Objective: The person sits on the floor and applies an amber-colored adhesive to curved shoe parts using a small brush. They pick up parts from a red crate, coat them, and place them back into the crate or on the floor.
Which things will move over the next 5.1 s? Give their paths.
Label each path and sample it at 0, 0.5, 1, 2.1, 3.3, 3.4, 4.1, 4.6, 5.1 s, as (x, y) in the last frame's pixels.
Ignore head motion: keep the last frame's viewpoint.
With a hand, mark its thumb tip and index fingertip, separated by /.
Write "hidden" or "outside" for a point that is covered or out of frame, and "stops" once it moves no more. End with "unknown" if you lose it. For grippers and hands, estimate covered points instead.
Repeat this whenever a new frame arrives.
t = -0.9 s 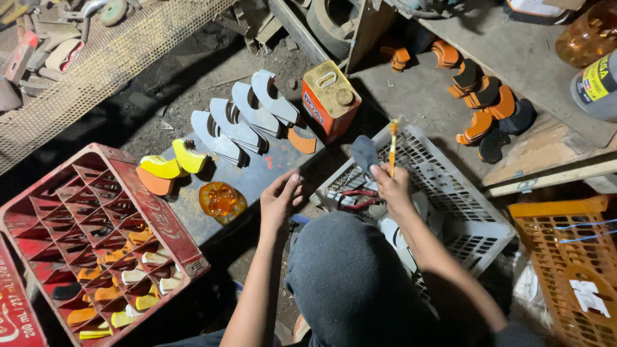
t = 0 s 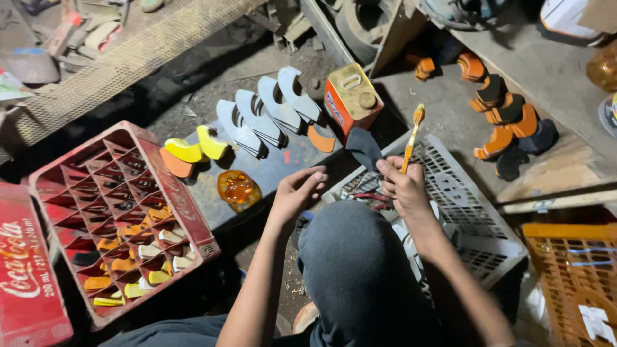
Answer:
orange and white toothbrush: (411, 143) (267, 66) (202, 189) (227, 153) (229, 147) (231, 148) (253, 184) (253, 184) (248, 185)
dark gray curved shoe part: (363, 147) (205, 112) (180, 199) (208, 201) (217, 218) (222, 218) (166, 215) (173, 215) (174, 215)
left hand: (320, 173)/(326, 168) (196, 167)/(208, 156) (188, 218)/(183, 201) (215, 219)/(174, 200) (186, 233)/(231, 222) (205, 234)/(237, 224) (181, 231)/(167, 224) (187, 232)/(172, 225) (187, 234)/(172, 225)
right hand: (380, 163)/(385, 171) (245, 114)/(255, 128) (208, 197)/(207, 219) (221, 185)/(220, 183) (219, 184)/(210, 180) (225, 185)/(215, 182) (269, 192)/(259, 181) (264, 192)/(260, 188) (262, 192)/(254, 186)

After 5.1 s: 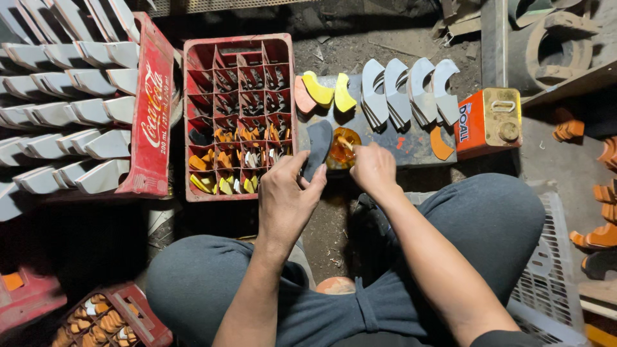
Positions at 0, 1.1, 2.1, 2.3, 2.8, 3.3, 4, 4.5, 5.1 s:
orange and white toothbrush: (353, 149) (371, 139) (439, 114) (420, 129) (382, 140) (356, 154) (353, 154) (374, 144) (377, 143)
dark gray curved shoe part: (319, 146) (317, 132) (313, 134) (315, 137) (320, 138) (310, 133) stops
left hand: (323, 168)/(310, 152) (315, 159)/(304, 139) (305, 163)/(298, 141) (306, 163)/(299, 144) (306, 165)/(301, 143) (300, 163)/(294, 139) stops
right hand: (362, 162)/(357, 152) (385, 166)/(374, 140) (451, 148)/(450, 123) (432, 156)/(430, 129) (400, 160)/(395, 138) (382, 171)/(374, 153) (381, 171)/(372, 152) (394, 164)/(385, 146) (399, 164)/(392, 145)

